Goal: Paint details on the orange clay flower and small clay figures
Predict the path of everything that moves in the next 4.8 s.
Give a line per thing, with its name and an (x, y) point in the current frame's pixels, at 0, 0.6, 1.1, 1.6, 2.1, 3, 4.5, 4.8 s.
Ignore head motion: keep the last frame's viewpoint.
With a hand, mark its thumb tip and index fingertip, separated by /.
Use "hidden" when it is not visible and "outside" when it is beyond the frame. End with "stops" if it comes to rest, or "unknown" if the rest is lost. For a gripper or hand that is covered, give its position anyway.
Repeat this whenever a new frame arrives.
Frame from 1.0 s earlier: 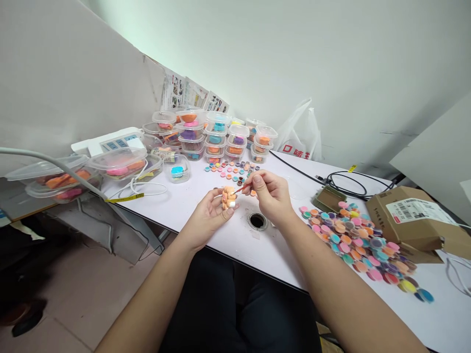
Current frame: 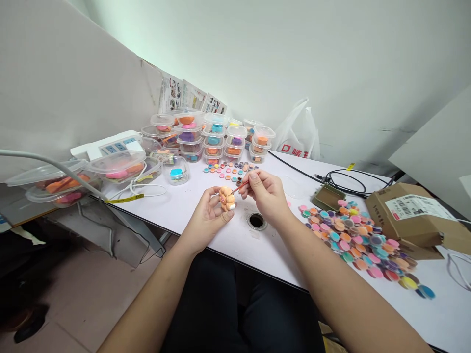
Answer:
orange and white clay flower: (227, 199) (226, 199) (226, 199) (226, 199) (226, 200) (210, 190) (217, 195) (220, 191)
thin red paintbrush: (244, 183) (243, 183) (244, 184) (243, 184) (243, 181) (237, 183) (239, 184) (234, 180)
left hand: (234, 210)/(223, 191) (234, 210)/(222, 191) (234, 210)/(223, 191) (234, 209)/(221, 192) (236, 208)/(221, 194) (206, 189)/(212, 189) (228, 200)/(212, 196) (229, 199)/(221, 193)
right hand: (249, 170)/(244, 183) (246, 168)/(243, 184) (246, 169)/(242, 184) (247, 167)/(243, 183) (251, 166)/(246, 179) (236, 177)/(233, 185) (243, 165)/(242, 180) (242, 165)/(237, 179)

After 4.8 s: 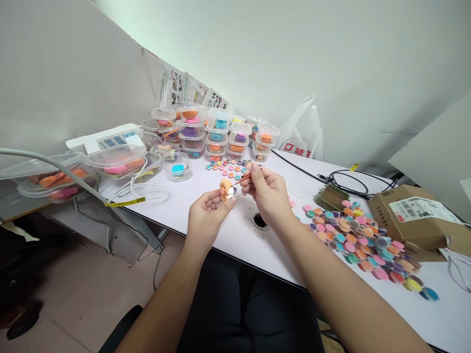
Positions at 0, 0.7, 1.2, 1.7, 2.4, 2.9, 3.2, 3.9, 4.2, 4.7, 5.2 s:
orange and white clay flower: (227, 189) (225, 190) (223, 189) (222, 189) (221, 191) (221, 189) (217, 185) (220, 190) (223, 189) (224, 193) (221, 188)
thin red paintbrush: (243, 178) (245, 179) (239, 180) (237, 187) (241, 185) (237, 188) (235, 188) (239, 189) (243, 183) (244, 186) (238, 188)
left hand: (236, 197)/(226, 191) (235, 199)/(223, 191) (231, 194)/(224, 192) (232, 194)/(222, 193) (234, 195)/(218, 193) (231, 195)/(223, 191) (227, 192)/(224, 190) (232, 198)/(222, 190) (234, 200)/(222, 188) (234, 202)/(232, 188) (230, 197)/(230, 190)
right hand: (252, 163)/(244, 177) (254, 163)/(246, 176) (249, 181)/(240, 181) (243, 187)/(234, 189) (248, 184)/(239, 186) (244, 191)/(234, 193) (243, 193)/(232, 193) (247, 188)/(238, 192) (253, 179)/(244, 184) (254, 178)/(244, 185) (248, 190)/(239, 193)

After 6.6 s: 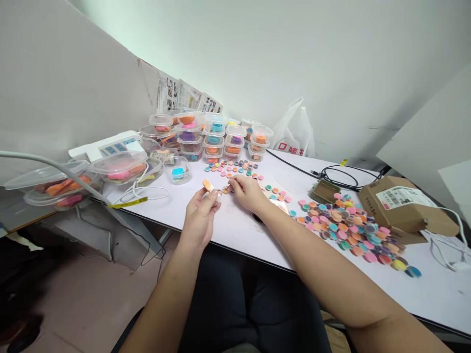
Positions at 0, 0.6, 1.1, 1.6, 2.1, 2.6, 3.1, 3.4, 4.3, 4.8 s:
orange and white clay flower: (208, 185) (231, 198) (232, 201) (225, 199) (218, 203) (210, 233) (203, 245) (209, 230) (228, 195) (229, 199)
thin red paintbrush: (229, 185) (239, 184) (244, 174) (246, 168) (236, 172) (245, 197) (238, 206) (237, 195) hidden hidden
left hand: (219, 189)/(216, 189) (236, 206)/(219, 183) (236, 211)/(215, 184) (224, 197)/(233, 202) (221, 205)/(226, 211) (221, 263)/(220, 211) (212, 284)/(217, 217) (211, 281)/(210, 197) (231, 221)/(225, 189) (230, 220)/(223, 185)
right hand: (231, 180)/(229, 188) (240, 175)/(239, 185) (258, 167)/(250, 171) (249, 183)/(248, 170) (219, 228)/(230, 184) (214, 240)/(226, 216) (213, 245)/(221, 233) (212, 244)/(227, 214) (223, 224)/(237, 194) (223, 228)/(237, 193)

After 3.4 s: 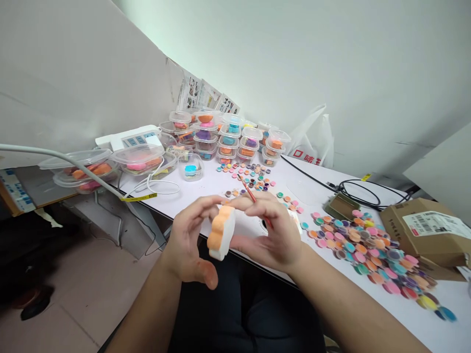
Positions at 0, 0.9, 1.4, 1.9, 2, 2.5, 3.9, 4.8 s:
orange and white clay flower: (222, 232) (244, 199) (244, 203) (247, 212) (247, 208) (242, 194) (238, 197) (214, 182)
thin red paintbrush: (254, 200) hidden hidden hidden hidden hidden hidden (245, 188)
left hand: (220, 287)/(225, 199) (245, 227)/(241, 192) (243, 225)/(240, 188) (243, 234)/(249, 198) (242, 228)/(250, 201) (246, 209)/(242, 189) (215, 195)/(238, 194) (217, 188)/(217, 180)
right hand: (223, 247)/(243, 218) (237, 229)/(252, 199) (235, 232)/(253, 198) (233, 242)/(252, 202) (234, 237)/(252, 201) (241, 218)/(254, 194) (233, 220)/(242, 203) (248, 181)/(245, 195)

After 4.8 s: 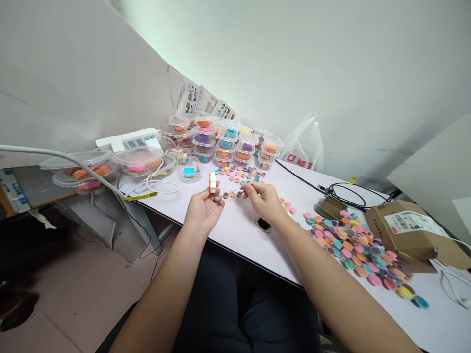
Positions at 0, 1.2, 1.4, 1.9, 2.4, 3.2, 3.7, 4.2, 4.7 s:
orange and white clay flower: (213, 183) (235, 187) (238, 188) (238, 184) (225, 170) (225, 171) (225, 170) (240, 181) (240, 181)
thin red paintbrush: (242, 189) (258, 178) (258, 179) (256, 181) (255, 176) (235, 186) (249, 179) (259, 175) (259, 177)
left hand: (216, 190)/(216, 182) (236, 186)/(239, 181) (239, 188)/(245, 182) (239, 186)/(242, 181) (227, 175)/(226, 172) (223, 176)/(222, 174) (226, 174)/(224, 173) (239, 182)/(240, 181) (239, 184)/(240, 182)
right hand: (245, 182)/(242, 196) (274, 176)/(259, 175) (272, 178)/(258, 176) (269, 183)/(256, 181) (266, 181)/(256, 181) (238, 186)/(237, 194) (252, 174)/(246, 182) (269, 174)/(257, 175) (272, 176)/(259, 177)

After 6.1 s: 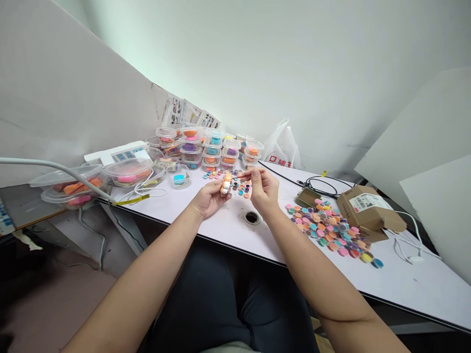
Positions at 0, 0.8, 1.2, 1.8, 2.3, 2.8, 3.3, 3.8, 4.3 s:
orange and white clay flower: (226, 183) (226, 184) (225, 183) (214, 174) (216, 175) (218, 177) (218, 177) (218, 176) (222, 179)
thin red paintbrush: (244, 176) (242, 180) (242, 180) (244, 177) (227, 190) (226, 186) (225, 189) (238, 180) (234, 179)
left hand: (226, 186)/(227, 183) (225, 187)/(227, 184) (225, 187)/(227, 183) (215, 177)/(214, 176) (213, 179)/(211, 178) (217, 180)/(214, 178) (217, 181)/(214, 179) (218, 180)/(215, 178) (221, 180)/(221, 179)
right hand: (254, 171)/(245, 176) (251, 179)/(241, 180) (251, 179)/(241, 181) (250, 175)/(243, 180) (229, 185)/(228, 193) (228, 186)/(226, 192) (226, 188)/(226, 195) (241, 175)/(235, 180) (239, 181)/(231, 179)

